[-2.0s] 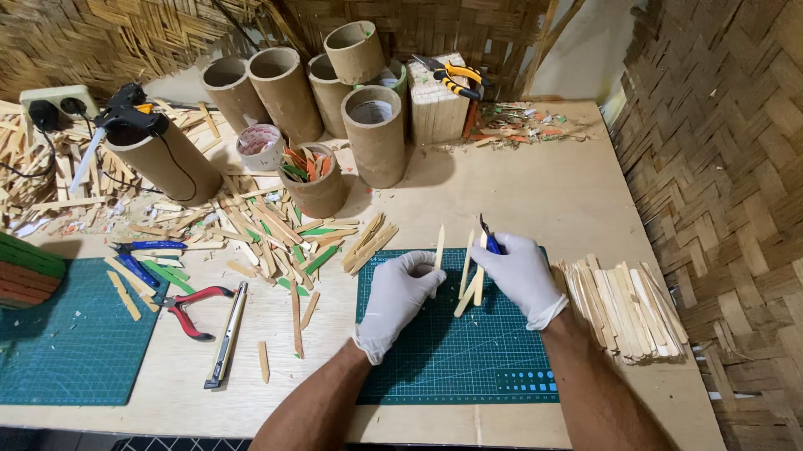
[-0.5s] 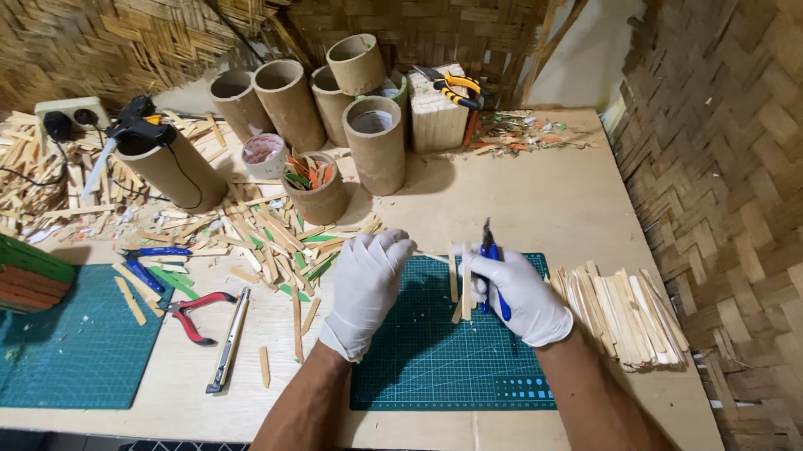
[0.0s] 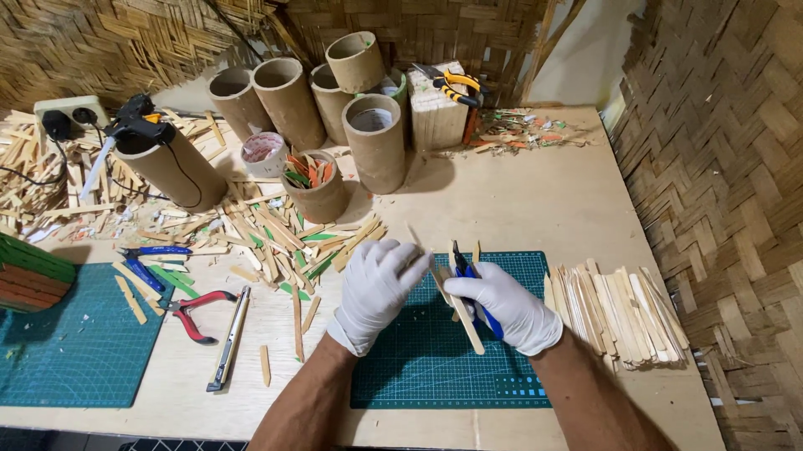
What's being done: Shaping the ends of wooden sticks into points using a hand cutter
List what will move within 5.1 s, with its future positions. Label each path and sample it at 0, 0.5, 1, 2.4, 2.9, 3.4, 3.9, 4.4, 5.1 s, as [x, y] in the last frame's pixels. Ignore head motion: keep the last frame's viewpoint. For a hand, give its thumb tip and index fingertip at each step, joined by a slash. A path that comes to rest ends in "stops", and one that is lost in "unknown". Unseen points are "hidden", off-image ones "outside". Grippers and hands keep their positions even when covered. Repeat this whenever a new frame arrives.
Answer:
blue-handled hand cutter: [467, 276] [459, 269] [489, 253] [466, 267] [478, 258] [492, 251] [489, 253] [489, 256] [481, 257]
pointed wooden craft stick: [422, 251] [424, 248] [439, 264] [443, 263] [448, 265] [458, 260] [456, 259] [458, 263] [455, 270]
left hand: [424, 260]/[426, 257] [437, 263]/[434, 249] [446, 273]/[439, 260] [448, 274]/[448, 269] [452, 276]/[448, 272] [454, 280]/[469, 282] [451, 276]/[466, 284] [449, 279]/[461, 295] [455, 275]/[466, 292]
right hand: [435, 287]/[440, 292] [440, 273]/[445, 282] [458, 257]/[467, 255] [443, 270]/[443, 264] [452, 262]/[455, 259] [460, 257]/[467, 250] [459, 259]/[466, 252] [460, 249]/[464, 253] [450, 256]/[451, 255]

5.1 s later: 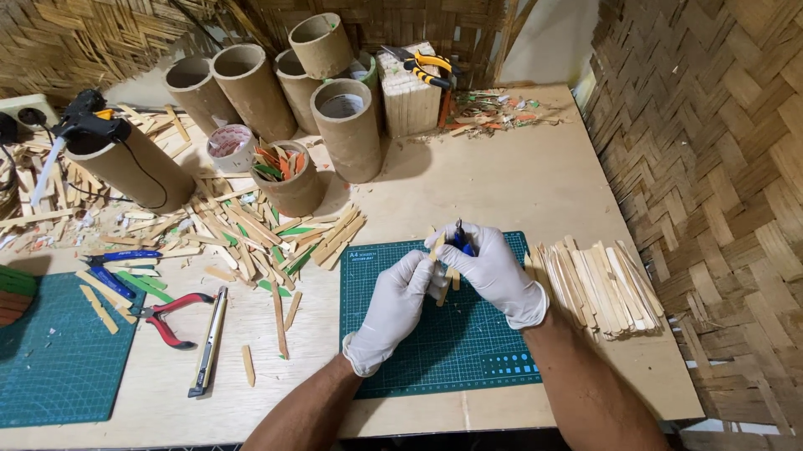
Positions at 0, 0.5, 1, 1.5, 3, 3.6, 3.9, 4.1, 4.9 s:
blue-handled hand cutter: [459, 239] [465, 240] [451, 251] [444, 257] [461, 238] [442, 261] stops
pointed wooden craft stick: [434, 254] [390, 223] [382, 222] [399, 230] [432, 252] [406, 233] stops
left hand: [434, 258]/[446, 275] [390, 231]/[404, 238] [388, 230]/[397, 239] [393, 237]/[408, 252] [431, 261]/[439, 270] [401, 243]/[416, 252] stops
right hand: [429, 240]/[430, 239] [438, 238]/[419, 230] [424, 259]/[408, 258] [425, 271]/[424, 264] [427, 240]/[429, 231] [430, 263]/[429, 249] stops

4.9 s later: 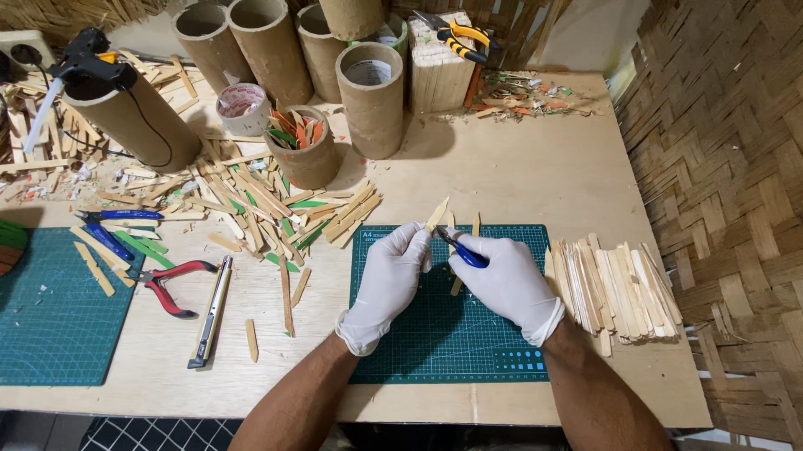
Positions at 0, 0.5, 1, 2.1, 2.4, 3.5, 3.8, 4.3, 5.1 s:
blue-handled hand cutter: [463, 251] [464, 252] [462, 252] [462, 253] [463, 253] [484, 253] [479, 262] stops
pointed wooden craft stick: [435, 219] [436, 219] [436, 219] [436, 221] [435, 221] [441, 228] [445, 236] [448, 245] [447, 249]
left hand: [425, 230]/[440, 241] [426, 232]/[441, 239] [426, 231]/[441, 240] [429, 232]/[437, 244] [428, 232]/[434, 245] [435, 238]/[445, 244] [439, 243]/[452, 243] [433, 254]/[448, 254] [432, 260]/[444, 256]
right hand: [455, 255]/[454, 239] [456, 256]/[453, 241] [453, 253]/[453, 239] [449, 250]/[455, 272] [453, 249]/[461, 275] [465, 261]/[461, 244] [466, 277]/[461, 254] [470, 283]/[463, 257] [466, 284]/[462, 265]

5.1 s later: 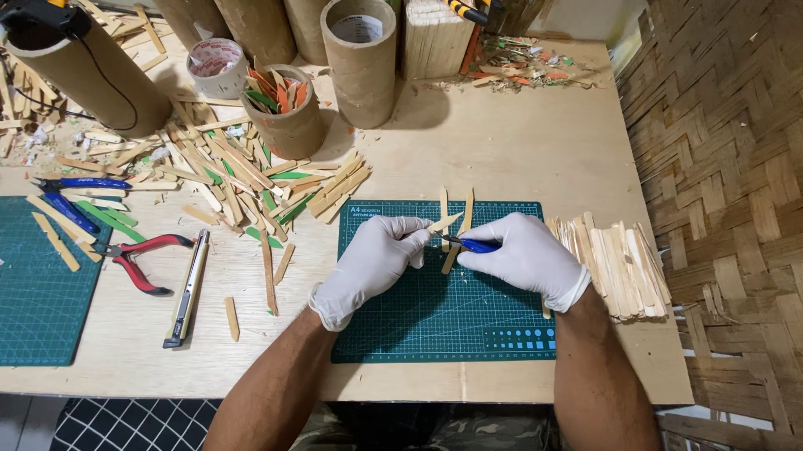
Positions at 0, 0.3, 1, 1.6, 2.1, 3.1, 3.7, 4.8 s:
blue-handled hand cutter: [470, 244] [468, 243] [478, 235] [470, 202] [489, 194] [515, 184] [514, 188] [453, 220]
pointed wooden craft stick: [439, 225] [439, 225] [429, 201] [444, 205] [443, 207] [468, 212] [468, 215] [408, 186]
left hand: [423, 237]/[436, 232] [420, 236]/[433, 233] [419, 214]/[430, 214] [437, 216]/[440, 225] [441, 217]/[437, 228] [454, 241]/[465, 238] [459, 243]/[466, 239] [427, 203]/[422, 202]
right hand: [459, 263]/[454, 243] [455, 252]/[455, 252] [466, 243]/[461, 236] [436, 205]/[438, 207] [455, 200]/[460, 194] [481, 191]/[493, 191] [476, 195]/[488, 191] [417, 229]/[423, 220]

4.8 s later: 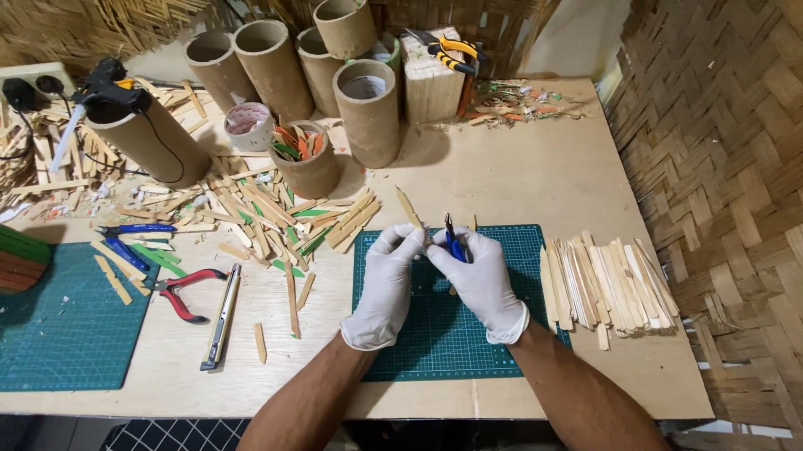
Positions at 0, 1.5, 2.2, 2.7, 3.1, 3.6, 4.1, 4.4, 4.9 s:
blue-handled hand cutter: [453, 243] [460, 250] [450, 254] [449, 253] [450, 255] [449, 252] [448, 251] [456, 250] [460, 260]
pointed wooden craft stick: [412, 215] [429, 216] [433, 213] [434, 214] [435, 214] [434, 213] [432, 212] [427, 209] [440, 226]
left hand: [430, 229]/[425, 229] [422, 232]/[424, 244] [428, 232]/[431, 239] [431, 232]/[434, 241] [426, 234]/[431, 241] [429, 232]/[436, 240] [427, 233]/[431, 240] [416, 229]/[423, 235] [424, 244]/[428, 251]
right hand: [421, 253]/[426, 244] [445, 258]/[445, 243] [441, 263]/[438, 244] [440, 261]/[435, 243] [443, 258]/[436, 249] [437, 249]/[440, 271] [437, 255]/[435, 249] [443, 265]/[442, 245] [448, 272]/[447, 251]

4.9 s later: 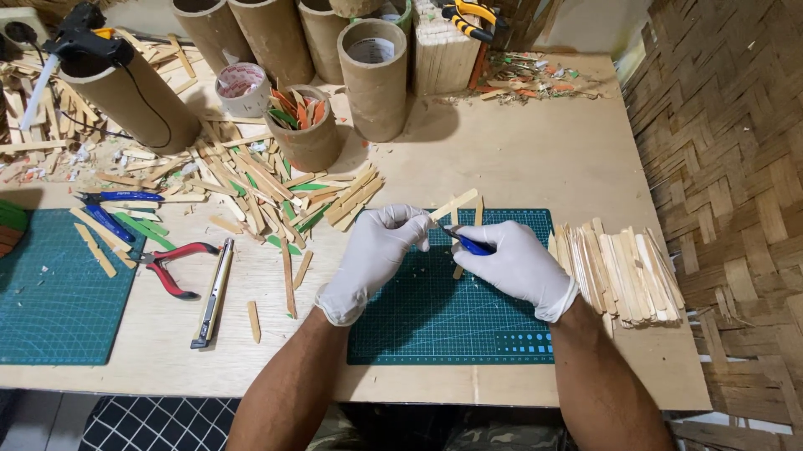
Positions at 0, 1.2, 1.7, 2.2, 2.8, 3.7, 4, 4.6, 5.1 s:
blue-handled hand cutter: [468, 243] [470, 250] [467, 247] [467, 249] [502, 228] [500, 207] [502, 206] [486, 204] [494, 204]
pointed wooden craft stick: [449, 207] [453, 226] [452, 223] [451, 224] [448, 210] [450, 221] [437, 195] [421, 192] [472, 202]
left hand: [431, 225]/[435, 233] [429, 237]/[433, 247] [428, 235]/[432, 246] [429, 237]/[435, 246] [426, 225]/[432, 229] [438, 227]/[433, 212] [451, 223]/[442, 198] [446, 217]/[450, 217] [467, 239]/[467, 229]
right hand: [456, 256]/[454, 233] [462, 266]/[454, 242] [458, 258]/[454, 249] [459, 258]/[454, 256] [481, 245]/[478, 244] [474, 228]/[476, 225] [470, 205]/[475, 203] [455, 208]/[460, 197] [468, 207]/[476, 212]

